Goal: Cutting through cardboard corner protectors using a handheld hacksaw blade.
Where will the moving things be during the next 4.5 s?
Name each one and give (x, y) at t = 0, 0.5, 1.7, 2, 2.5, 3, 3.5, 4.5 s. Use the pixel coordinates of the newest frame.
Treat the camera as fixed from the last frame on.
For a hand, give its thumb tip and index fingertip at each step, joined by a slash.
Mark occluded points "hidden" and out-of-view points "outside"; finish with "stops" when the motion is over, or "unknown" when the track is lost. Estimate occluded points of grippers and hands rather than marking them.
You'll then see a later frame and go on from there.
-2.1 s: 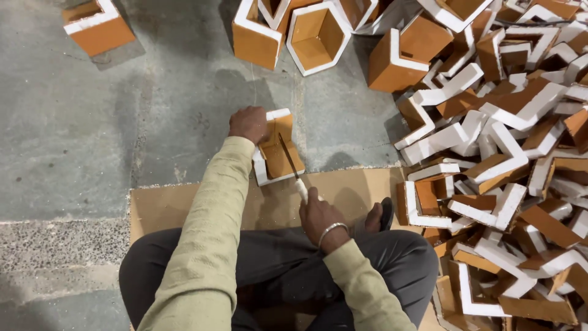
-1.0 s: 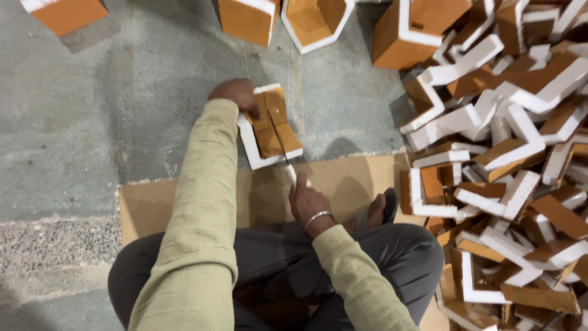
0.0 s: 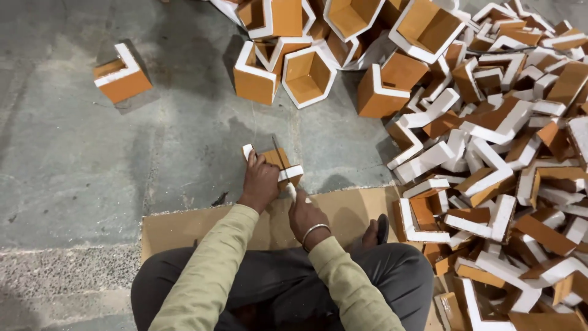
hacksaw blade with white taped handle: (286, 173) (289, 178) (282, 172) (294, 195) (294, 194) (292, 197) (293, 198) (292, 189)
brown cardboard and foam corner protector: (273, 165) (274, 163) (274, 160) (275, 161) (275, 160) (280, 180) (279, 174) (281, 169)
left hand: (284, 180)/(275, 173) (277, 177)/(275, 174) (283, 174)/(277, 171) (279, 176)/(277, 171) (280, 175)/(278, 170) (285, 194)/(276, 177) (311, 172)/(286, 161) (307, 152)/(282, 147)
right hand: (293, 203)/(300, 195) (296, 208)/(303, 205) (293, 195)/(299, 189) (302, 219)/(309, 217) (305, 217)/(311, 214) (296, 213)/(304, 205) (298, 213)/(305, 212) (300, 203)/(304, 201)

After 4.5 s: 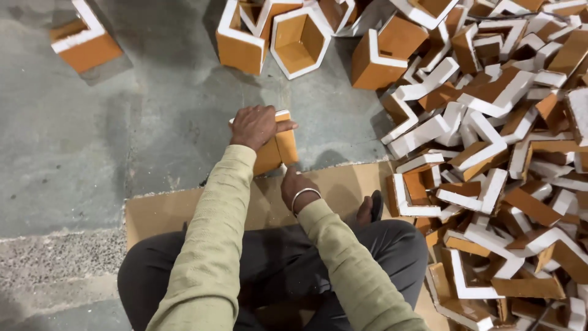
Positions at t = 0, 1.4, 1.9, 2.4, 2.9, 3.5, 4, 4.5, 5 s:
hacksaw blade with white taped handle: (282, 164) hidden (399, 113) outside (476, 143) (321, 167) (328, 163) (334, 159) (341, 154)
brown cardboard and foam corner protector: (270, 143) hidden hidden hidden (270, 167) (90, 7) hidden hidden hidden
brown cardboard and foam corner protector: (376, 63) (376, 63) (376, 63) (376, 63) (376, 63) (376, 63) (396, 33) (374, 62) (269, 115)

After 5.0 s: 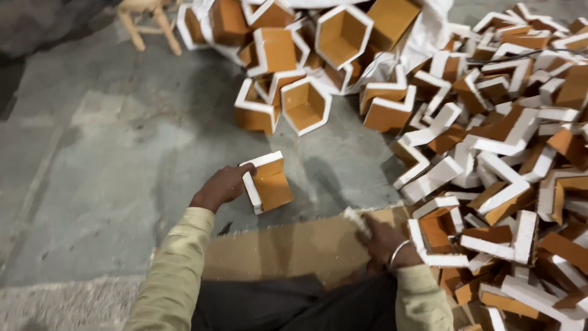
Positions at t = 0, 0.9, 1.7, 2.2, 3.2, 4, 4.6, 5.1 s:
hacksaw blade with white taped handle: (349, 211) (345, 196) (280, 201) (281, 203) (272, 187) (280, 204) (288, 217) (290, 219)
brown cardboard and foam corner protector: (266, 182) (259, 227) (262, 216) (262, 216) (262, 216) (267, 217) stops
left hand: (240, 179)/(254, 174) (279, 222)/(275, 222) (259, 198)/(259, 186) (260, 198)/(258, 186) (266, 199)/(265, 192) (269, 198)/(266, 193) (270, 200)/(269, 194) (270, 199)/(271, 192)
right hand: (355, 238)/(359, 223) (351, 225)/(363, 226) (289, 238)/(301, 230) (289, 238)/(301, 233) (281, 218)/(289, 214) (290, 232)/(296, 225) (298, 242)/(304, 235) (300, 240)/(305, 235)

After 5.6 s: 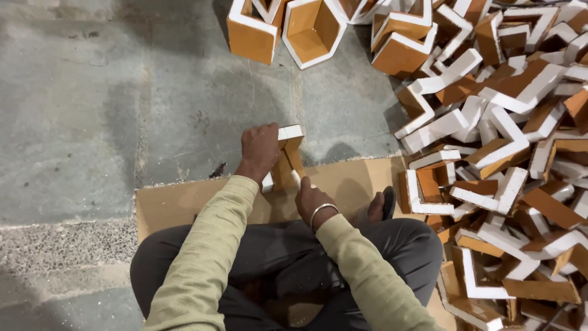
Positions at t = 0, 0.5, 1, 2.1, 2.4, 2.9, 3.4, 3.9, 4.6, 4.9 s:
hacksaw blade with white taped handle: (290, 166) (292, 172) (287, 169) (291, 162) (290, 158) (289, 164) (290, 158) (282, 150) (283, 146) (269, 121)
brown cardboard and foam corner protector: (282, 157) (284, 160) (279, 156) (274, 141) (273, 140) (271, 139) (266, 131) (256, 125) (258, 121) (259, 118)
left hand: (274, 145)/(274, 137) (275, 143)/(275, 134) (270, 142)/(268, 131) (266, 132)/(257, 118) (266, 131)/(256, 115) (264, 126)/(252, 111) (280, 165)/(275, 146) (263, 134)/(265, 133) (262, 129)/(265, 126) (267, 129)/(263, 125)
right hand: (300, 190)/(305, 185) (301, 191)/(306, 187) (302, 195)/(306, 191) (300, 198)/(309, 193) (299, 194)/(308, 190) (304, 198)/(311, 190) (300, 182)/(306, 179) (294, 187)/(302, 176) (293, 175)/(300, 170) (285, 153)/(288, 147)

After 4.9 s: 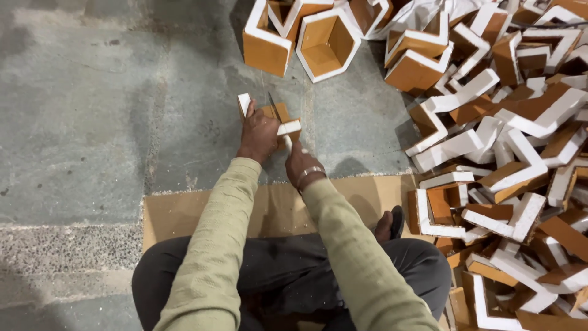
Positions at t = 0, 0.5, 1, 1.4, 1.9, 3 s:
hacksaw blade with white taped handle: (280, 124) (286, 143) (283, 143) (285, 147) (302, 187) (306, 187)
brown cardboard and foam corner protector: (270, 120) (271, 120) (271, 118) (273, 116) (280, 155) (284, 148)
left hand: (277, 132)/(274, 128) (274, 129)/(276, 126) (282, 136)/(278, 128) (280, 134)/(278, 130) (289, 161)/(274, 135) (314, 132)/(291, 120)
right hand: (294, 157)/(298, 151) (295, 163)/(301, 155) (291, 167)/(296, 160) (290, 168)/(295, 161) (311, 220)/(321, 216) (317, 219)/(324, 217)

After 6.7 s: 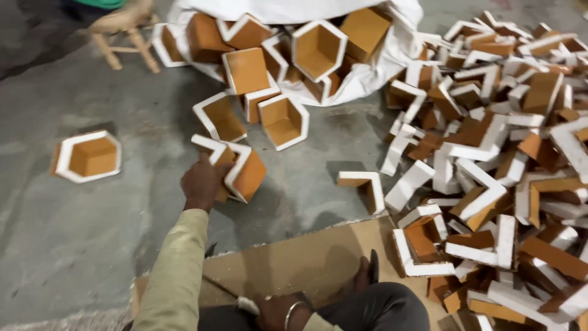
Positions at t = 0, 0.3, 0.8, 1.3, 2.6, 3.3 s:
hacksaw blade with white taped handle: (230, 293) (279, 271) (294, 246) (272, 243) (236, 255) (235, 259)
brown cardboard and foam corner protector: (211, 164) (146, 184) (168, 232) (222, 248) (223, 270) (232, 267)
brown cardboard and foam corner protector: (243, 172) (137, 219) stops
left hand: (237, 171)/(209, 162) (179, 207)/(159, 205) (196, 257)/(195, 246) (242, 276)/(242, 268) (218, 284)/(186, 248) (221, 254)/(218, 246)
right hand: (258, 328)/(264, 308) (285, 294)/(294, 280) (280, 283)/(291, 278) (271, 283)/(282, 277) (248, 294)/(260, 280) (248, 300)/(260, 284)

